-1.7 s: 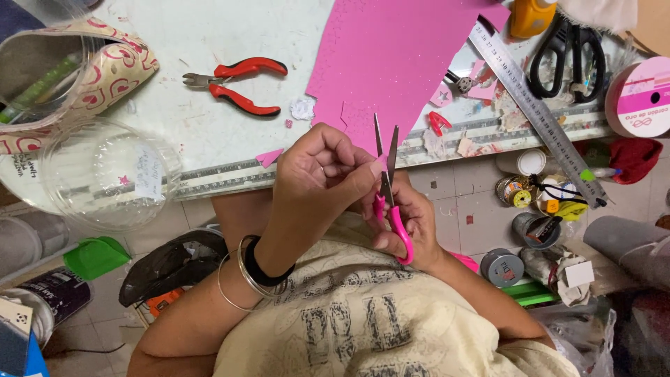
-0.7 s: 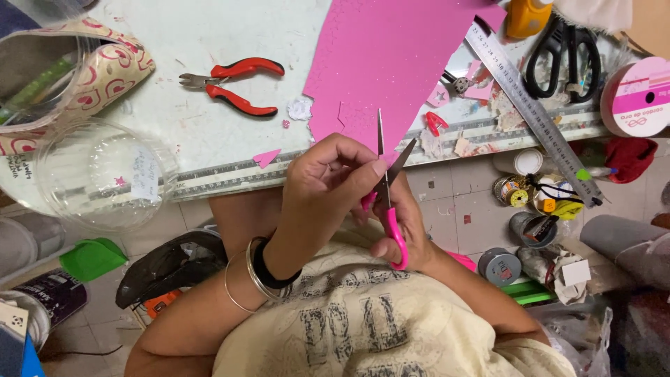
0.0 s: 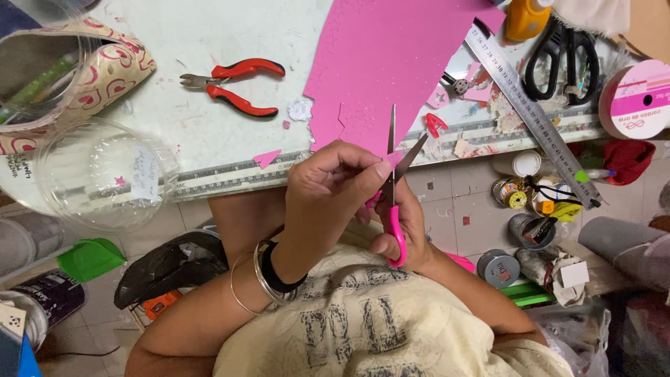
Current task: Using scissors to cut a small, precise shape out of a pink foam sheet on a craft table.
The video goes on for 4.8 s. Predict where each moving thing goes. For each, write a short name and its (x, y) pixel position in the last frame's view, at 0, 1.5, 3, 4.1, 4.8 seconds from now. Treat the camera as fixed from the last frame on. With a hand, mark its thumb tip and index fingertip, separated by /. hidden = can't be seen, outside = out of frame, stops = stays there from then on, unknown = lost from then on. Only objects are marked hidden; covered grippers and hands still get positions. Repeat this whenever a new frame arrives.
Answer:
right hand: (380, 245)/(361, 181) (372, 237)/(371, 203) (386, 248)/(369, 166) (379, 248)/(371, 202) (383, 250)/(363, 175)

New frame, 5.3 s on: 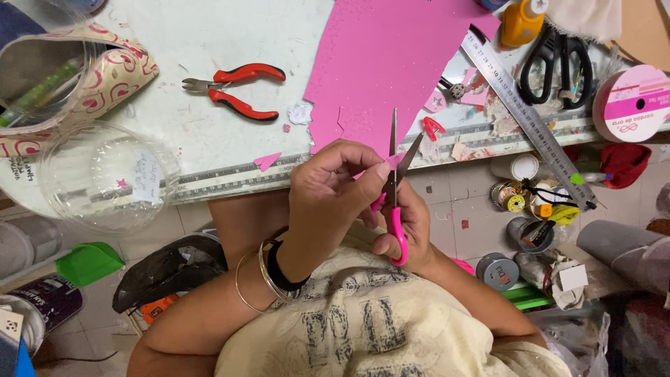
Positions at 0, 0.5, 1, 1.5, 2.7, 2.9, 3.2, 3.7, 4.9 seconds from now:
pink-handled scissors: (393, 192) (393, 191) (391, 190) (389, 201) (386, 197) (386, 197) (386, 206) (391, 197) (449, 149)
small pink foam piece: (394, 161) (391, 160) (389, 160) (377, 174) (376, 176) (375, 176) (368, 174) (374, 167) (385, 170)
left hand: (383, 171)/(380, 178) (384, 171)/(381, 178) (381, 172)/(377, 177) (375, 177)/(372, 186) (376, 177)/(373, 182) (374, 176)/(371, 182) (365, 170)/(357, 173) (370, 169)/(372, 158) (378, 180)/(379, 183)
right hand: (380, 247)/(367, 190) (378, 242)/(369, 190) (377, 243)/(368, 188) (404, 265)/(369, 197) (386, 254)/(371, 196) (386, 259)/(368, 199) (393, 269)/(365, 202) (389, 261)/(369, 193) (389, 174)/(415, 160)

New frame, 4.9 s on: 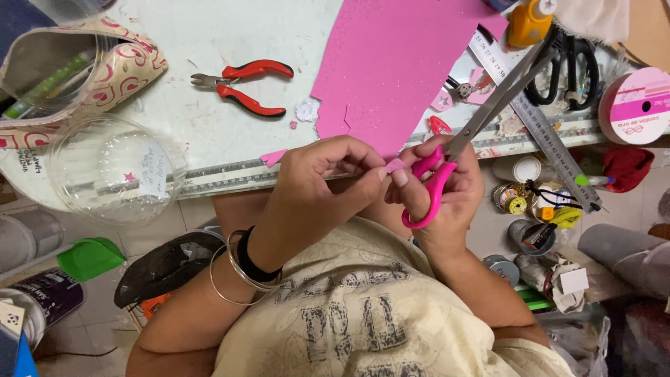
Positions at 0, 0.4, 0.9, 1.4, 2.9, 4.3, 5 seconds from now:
pink-handled scissors: (456, 147) (401, 191) (389, 195) (391, 194) (459, 134) (399, 196) (400, 196)
small pink foam piece: (393, 167) (376, 161) (384, 163) (387, 161) (387, 174) (369, 177) (372, 179)
left hand: (386, 176)/(387, 179) (365, 166)/(370, 164) (375, 171)/(379, 173) (377, 170)/(379, 173) (373, 180)/(372, 184) (371, 181)/(368, 182) (371, 179)/(368, 179)
right hand: (396, 171)/(423, 157) (371, 234)/(372, 197) (370, 243)/(366, 202) (373, 247)/(368, 204) (395, 171)/(417, 150) (406, 264)/(381, 206) (398, 258)/(384, 205)

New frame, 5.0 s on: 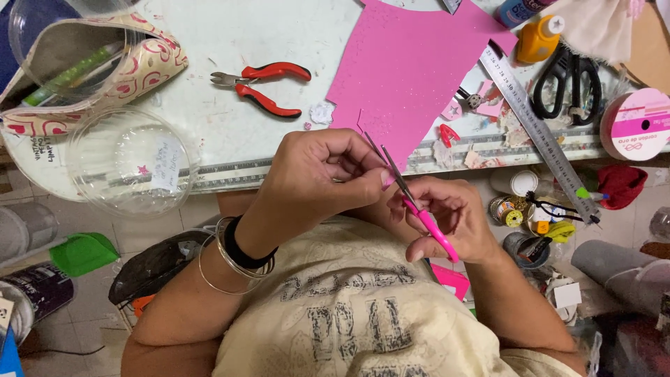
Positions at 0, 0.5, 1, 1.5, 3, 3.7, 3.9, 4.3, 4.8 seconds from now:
pink-handled scissors: (410, 199) (409, 198) (456, 169) (476, 130) (403, 201) (403, 199) (404, 199) (402, 204) (466, 144)
small pink foam piece: (387, 180) (388, 179) (379, 172) (397, 162) (384, 179) (384, 181) (385, 181) (379, 179) (395, 181)
left hand: (387, 180)/(384, 181) (386, 179)/(383, 179) (366, 182)/(373, 180) (394, 173)/(397, 172) (376, 172)/(381, 175) (379, 171)/(378, 176) (378, 171)/(378, 176) (373, 168)/(372, 172) (376, 187)/(380, 194)
right hand: (407, 260)/(394, 208) (405, 259)/(393, 205) (417, 216)/(427, 182) (404, 163)/(432, 146) (393, 258)/(382, 197) (391, 252)/(384, 203) (390, 251)/(384, 198) (396, 269)/(383, 198) (402, 187)/(424, 160)

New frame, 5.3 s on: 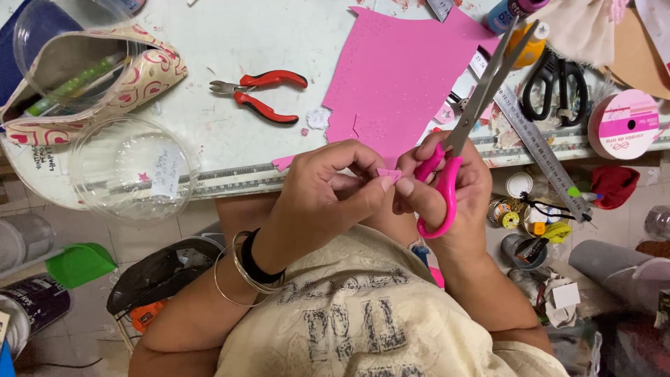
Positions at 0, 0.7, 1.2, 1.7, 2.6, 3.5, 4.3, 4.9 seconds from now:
pink-handled scissors: (460, 139) (402, 200) (405, 204) (406, 204) (404, 202) (408, 198) (400, 197) (399, 197)
small pink foam piece: (389, 175) (378, 169) (378, 176) (380, 176) (379, 174) (375, 157) (381, 160) (384, 172)
left hand: (388, 182)/(380, 190) (376, 181)/(375, 186) (378, 185)/(376, 188) (380, 185)/(375, 186) (383, 186)/(379, 186) (374, 161)/(369, 157) (374, 166)/(362, 149) (378, 172)/(332, 160)
right hand: (400, 182)/(418, 158) (384, 244)/(379, 189) (396, 258)/(383, 210) (395, 255)/(387, 214) (393, 255)/(386, 213) (397, 254)/(390, 202) (382, 250)/(378, 194) (384, 255)/(378, 186)

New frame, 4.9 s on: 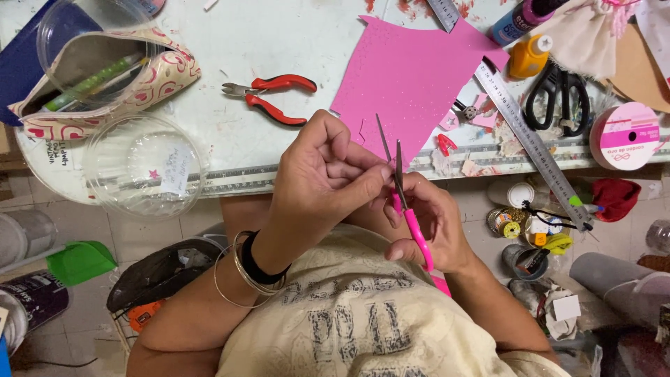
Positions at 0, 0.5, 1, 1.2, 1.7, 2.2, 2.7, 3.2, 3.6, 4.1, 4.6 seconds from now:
pink-handled scissors: (404, 200) (402, 199) (401, 197) (400, 197) (399, 195) (398, 195) (393, 198) (439, 129) (448, 126) (430, 128) (423, 138)
small pink foam piece: (390, 175) (389, 177) (388, 179) (387, 180) (384, 179) (382, 180) (376, 176) (371, 175) (381, 158) (366, 162) (354, 167)
left hand: (384, 175)/(341, 162) (383, 175)/(336, 163) (385, 174)/(336, 166) (382, 175)/(336, 166) (379, 172)/(336, 167) (377, 172)/(335, 167) (371, 170)/(348, 161) (359, 184)/(329, 171) (348, 178)/(318, 164) (295, 131)/(288, 107) (340, 172)/(339, 176)
right hand: (388, 256)/(383, 189) (387, 254)/(381, 193) (386, 249)/(384, 196) (384, 248)/(384, 199) (381, 246)/(382, 203) (380, 244)/(382, 199) (381, 259)/(373, 190) (379, 174)/(404, 149) (388, 159)/(413, 142) (372, 167)/(395, 150) (363, 169)/(390, 150)

